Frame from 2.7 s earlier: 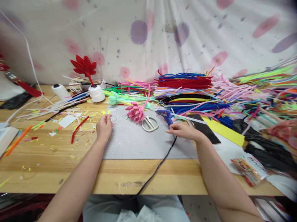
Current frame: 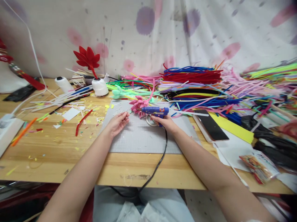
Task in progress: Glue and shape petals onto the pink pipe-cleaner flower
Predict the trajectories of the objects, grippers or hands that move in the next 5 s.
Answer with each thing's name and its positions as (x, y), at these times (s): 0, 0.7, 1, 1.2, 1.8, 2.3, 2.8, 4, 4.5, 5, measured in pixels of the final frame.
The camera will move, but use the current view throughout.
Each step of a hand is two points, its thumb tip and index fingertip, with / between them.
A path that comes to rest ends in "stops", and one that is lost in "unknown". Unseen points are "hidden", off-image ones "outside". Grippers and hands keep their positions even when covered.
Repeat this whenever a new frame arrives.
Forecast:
blue hot glue gun: (157, 112) (148, 114) stops
right hand: (151, 116)/(152, 118) (143, 118)/(143, 118) stops

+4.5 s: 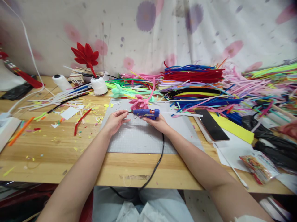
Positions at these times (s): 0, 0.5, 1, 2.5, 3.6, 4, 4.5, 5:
blue hot glue gun: (148, 113) (147, 114) (147, 113) (147, 114) (179, 101) (172, 108) stops
left hand: (128, 114)/(127, 112) (128, 112)/(127, 112) (128, 113)/(127, 112) (128, 113)/(127, 113) (129, 113)/(127, 113) (130, 105)/(128, 105) (131, 104)/(129, 106) (137, 101)/(135, 102)
right hand: (143, 119)/(143, 117) (143, 118)/(142, 117) (143, 119)/(142, 117) (142, 119)/(142, 117) (172, 103)/(171, 108) (166, 111)/(169, 113) (168, 122)/(173, 120) (142, 102)/(139, 101)

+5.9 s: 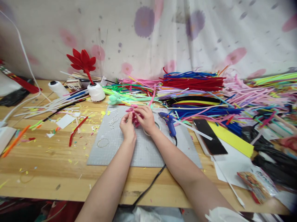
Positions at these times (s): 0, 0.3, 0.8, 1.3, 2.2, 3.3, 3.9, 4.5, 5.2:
pink pipe-cleaner flower: (135, 117) (136, 117) (135, 117) (135, 116) (135, 116) (135, 116) (136, 116) (136, 110) (137, 110)
left hand: (132, 112)/(131, 113) (132, 112)/(131, 113) (132, 112)/(131, 114) (132, 112)/(131, 113) (132, 113)/(132, 112) (116, 113)/(116, 114) (121, 106)/(122, 107) (121, 103)/(121, 100) (133, 110)/(131, 106)
right hand: (135, 113)/(133, 111) (135, 113)/(132, 112) (135, 113)/(133, 113) (134, 113)/(132, 113) (135, 113)/(133, 113) (136, 117)/(134, 110) (143, 110)/(143, 111) (143, 113)/(141, 108) (143, 122)/(147, 106)

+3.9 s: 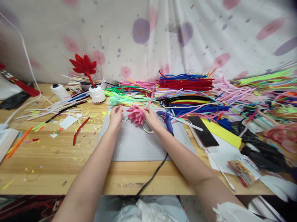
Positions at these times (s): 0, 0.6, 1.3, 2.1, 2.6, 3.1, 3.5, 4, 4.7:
pink pipe-cleaner flower: (136, 115) (136, 109) (137, 109) (138, 114) stops
left hand: (122, 106)/(122, 107) (123, 102)/(122, 100) (133, 109)/(131, 105) (108, 113)/(107, 119) (104, 117)/(106, 121) (109, 117)/(108, 114) (111, 121)/(112, 117) (124, 123)/(124, 123) (134, 120)/(132, 118)
right hand: (142, 109)/(142, 110) (142, 112)/(141, 107) (143, 120)/(146, 105) (150, 123)/(147, 117) (153, 127)/(152, 129) (165, 127)/(174, 126) (162, 120)/(163, 120) (165, 120)/(163, 120) (157, 117)/(156, 122)

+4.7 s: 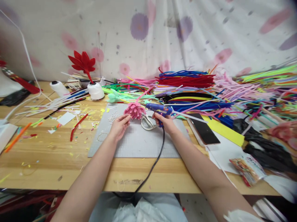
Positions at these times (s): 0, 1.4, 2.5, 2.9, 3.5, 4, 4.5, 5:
blue hot glue gun: (161, 111) (172, 118) (170, 114) (168, 114) (156, 118) stops
right hand: (155, 113)/(154, 118) (165, 119)/(164, 124) (166, 119)/(167, 116) (163, 120)/(164, 115) (151, 122)/(152, 126) (148, 122)/(151, 125) stops

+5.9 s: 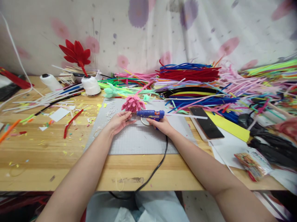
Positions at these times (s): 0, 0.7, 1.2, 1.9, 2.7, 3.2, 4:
blue hot glue gun: (153, 115) (152, 115) (152, 115) (152, 114) (160, 113) (162, 111) (165, 109)
left hand: (132, 113)/(131, 114) (132, 114)/(131, 115) (132, 114)/(131, 114) (131, 113)/(131, 115) (129, 112)/(129, 113) (133, 113)/(132, 114) (132, 106)/(132, 106)
right hand: (146, 119)/(148, 121) (146, 119)/(147, 120) (146, 119)/(147, 121) (146, 119)/(147, 121) (153, 116)/(154, 121) unknown

